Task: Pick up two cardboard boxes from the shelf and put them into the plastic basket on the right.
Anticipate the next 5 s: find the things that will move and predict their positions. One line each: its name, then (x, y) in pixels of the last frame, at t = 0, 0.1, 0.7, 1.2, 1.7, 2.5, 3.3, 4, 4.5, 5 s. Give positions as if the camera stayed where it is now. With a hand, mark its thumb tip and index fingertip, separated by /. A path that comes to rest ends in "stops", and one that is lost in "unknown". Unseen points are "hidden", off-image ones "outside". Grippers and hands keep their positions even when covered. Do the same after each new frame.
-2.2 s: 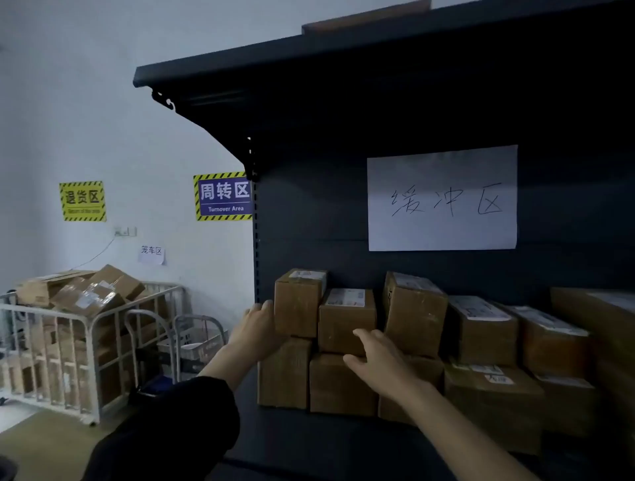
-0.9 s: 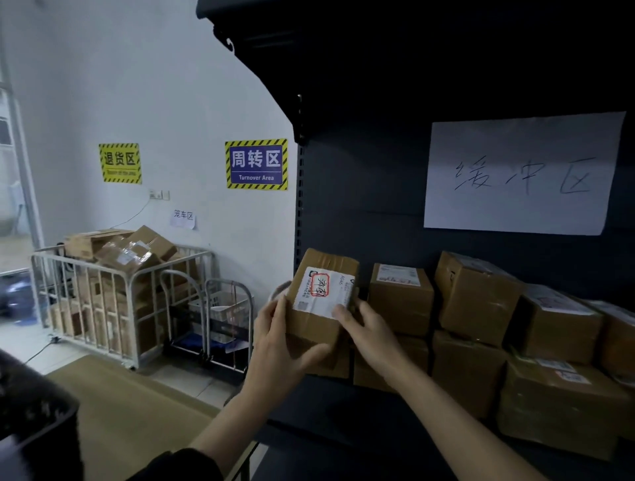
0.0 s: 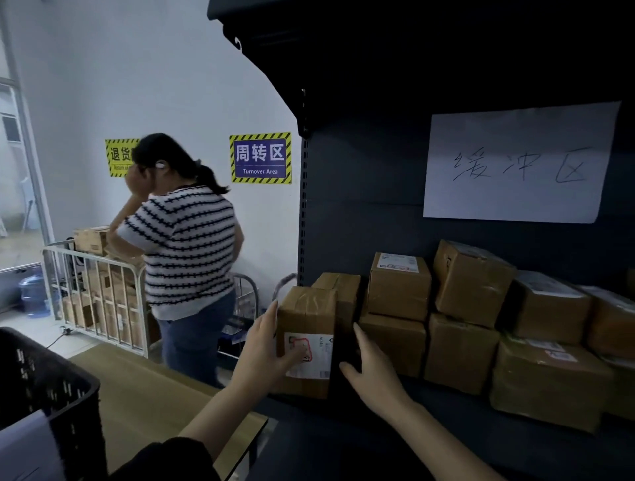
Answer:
narrow cardboard box with blue-topped label: (472, 282) (472, 282) (472, 282) (472, 282) (472, 282) (472, 282) (487, 274) (484, 281) (423, 359) (413, 366)
left hand: (308, 344)/(284, 295) (315, 334)/(289, 286) (394, 303)/(375, 258) (400, 278)/(367, 254) (373, 266)/(373, 266) (388, 271)/(372, 261) (465, 264)/(465, 258) (459, 326)/(471, 300) (402, 414)/(407, 391) (341, 426)/(333, 396)
right hand: (337, 360)/(352, 316) (349, 348)/(364, 307) (427, 324)/(443, 292) (408, 284)/(429, 257) (411, 283)/(426, 272) (446, 287)/(451, 270) (525, 284)/(525, 277) (500, 330)/(519, 298) (447, 415)/(461, 376) (419, 423)/(432, 377)

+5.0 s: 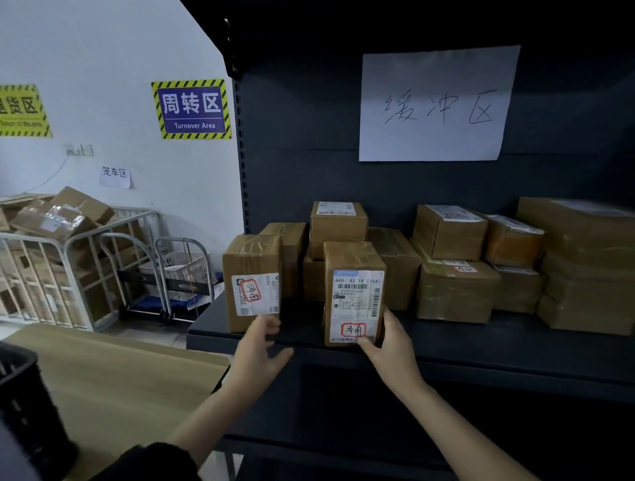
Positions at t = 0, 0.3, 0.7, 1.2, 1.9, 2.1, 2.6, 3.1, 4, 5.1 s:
small cardboard box with sideways white label: (253, 282) (253, 282) (258, 286) (252, 281) (245, 287) (223, 302) (85, 343) outside outside outside
narrow cardboard box with blue-topped label: (354, 295) (338, 291) (314, 288) (312, 283) (315, 285) (297, 298) (188, 319) outside outside outside
left hand: (292, 349)/(283, 326) (248, 331)/(226, 299) (251, 332)/(243, 285) (242, 320)/(235, 278) (237, 336)/(228, 289) (215, 356)/(205, 305) (76, 412)/(59, 349) outside outside outside
right hand: (358, 336)/(368, 299) (345, 324)/(352, 292) (316, 318)/(329, 288) (314, 304)/(323, 283) (323, 313)/(330, 282) (306, 326)/(312, 291) (195, 355)/(195, 326) outside outside outside

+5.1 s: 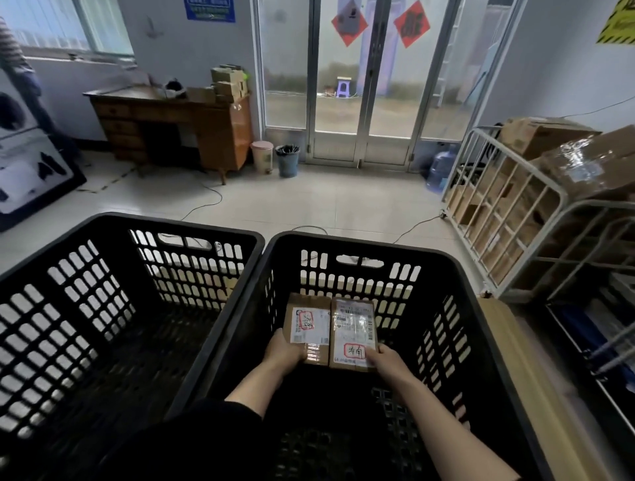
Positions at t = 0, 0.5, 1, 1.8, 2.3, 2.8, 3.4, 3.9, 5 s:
left hand: (302, 357)/(304, 338) (304, 341)/(287, 312) (316, 339)/(312, 314) (342, 350)/(330, 334) (380, 410)/(370, 363) outside unknown
right hand: (365, 349)/(360, 348) (361, 338)/(366, 329) (342, 359)/(348, 345) (359, 352)/(359, 333) (399, 419)/(411, 378) outside unknown

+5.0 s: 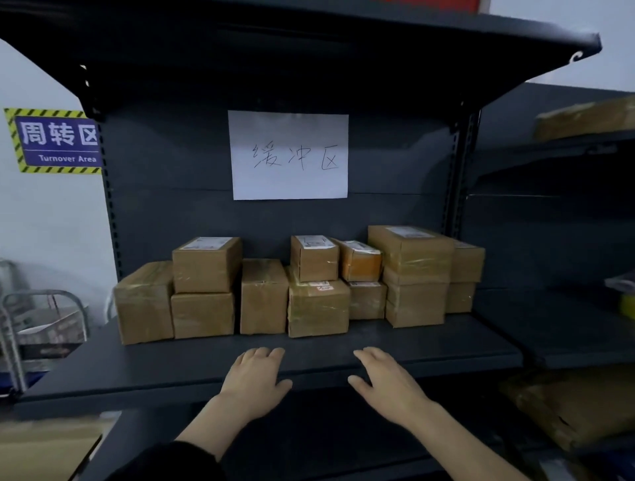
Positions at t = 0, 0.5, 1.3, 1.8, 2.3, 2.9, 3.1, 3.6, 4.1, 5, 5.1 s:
small cardboard box with yellow-cornered label: (315, 257) (315, 257) (315, 251) (313, 243) (249, 290) (226, 326) (220, 322) stops
small orange-taped box: (358, 260) (358, 260) (358, 260) (358, 260) (358, 260) (358, 260) (358, 260) (358, 260) (359, 256) (350, 241) (349, 241)
left hand: (292, 374)/(285, 340) (288, 307)/(284, 287) (302, 245)/(306, 247) (302, 256)/(297, 237) (241, 322)/(226, 291) (222, 342)/(182, 305) (237, 311)/(207, 270) (324, 286)/(307, 256) (352, 246)/(340, 252) (332, 259)/(332, 239) (331, 259)/(331, 240)
right hand: (349, 370)/(350, 341) (334, 306)/(340, 286) (328, 248)/(331, 242) (321, 265)/(327, 239) (263, 318)/(268, 279) (246, 344)/(255, 298) (265, 318)/(271, 278) (355, 277)/(367, 256) (363, 258)/(378, 247) (361, 258)/(370, 255) (361, 258)/(370, 255)

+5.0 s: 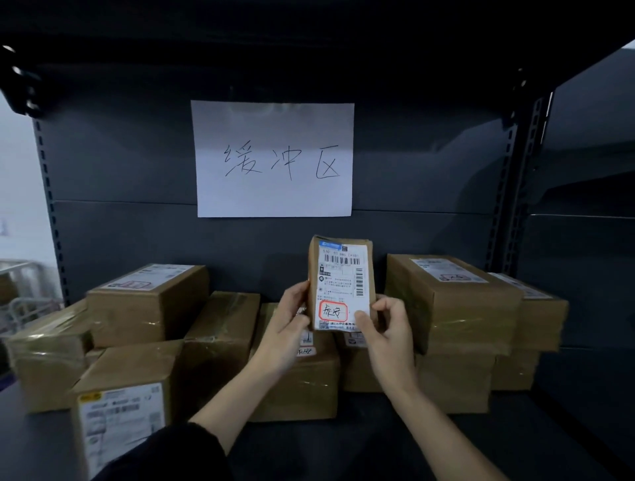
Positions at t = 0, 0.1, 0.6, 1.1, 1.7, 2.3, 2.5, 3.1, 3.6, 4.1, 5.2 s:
small cardboard box with yellow-cornered label: (127, 407) (127, 407) (127, 407) (127, 407) (127, 407) (127, 407) (127, 407) (127, 407) (127, 407) (127, 407) (83, 426)
small orange-taped box: (341, 285) (339, 285) (318, 289) (311, 312) stops
large cardboard box with yellow-cornered label: (451, 300) (451, 300) (451, 300) (451, 300) (451, 300) (454, 302) (452, 288) (407, 308) (308, 387) (238, 397) (202, 401)
left hand: (313, 311)/(315, 280) (310, 311)/(312, 283) (294, 297)/(297, 278) (306, 290)/(292, 263) (457, 312)/(424, 266) (457, 341)/(416, 281) (449, 342)/(404, 266) (400, 424)/(344, 318) outside/(235, 405) outside/(169, 417) outside/(78, 430)
right hand: (357, 312)/(370, 311) (356, 312)/(369, 310) (336, 309)/(344, 299) (350, 312)/(359, 281) (525, 321)/(533, 291) (494, 328)/(499, 304) (491, 332)/(505, 296) (466, 411)/(450, 335) outside/(359, 424) outside/(282, 405) (211, 468)/(239, 398)

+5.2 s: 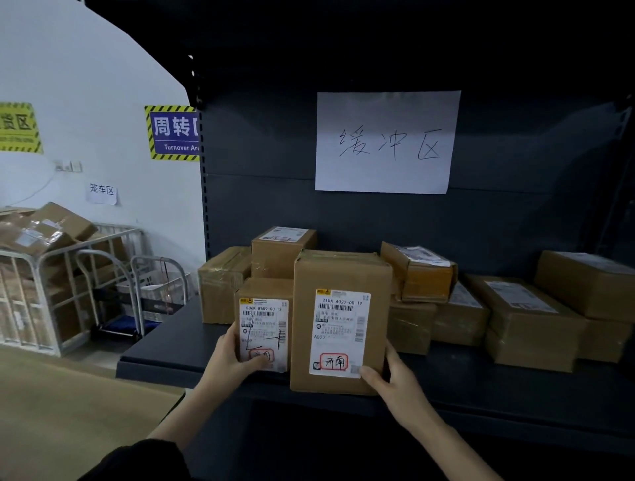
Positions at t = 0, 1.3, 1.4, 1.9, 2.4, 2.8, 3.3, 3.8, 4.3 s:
small cardboard box with yellow-cornered label: (264, 327) (95, 378) (48, 401) outside hidden hidden outside outside outside
large cardboard box with yellow-cornered label: (339, 323) (215, 317) (187, 326) outside outside outside outside outside outside
left hand: (275, 362)/(261, 329) (36, 414)/(66, 376) outside/(13, 399) outside unknown
right hand: (356, 364)/(368, 324) (247, 348)/(246, 331) (220, 359)/(218, 341) (8, 421)/(8, 394) outside outside outside outside outside

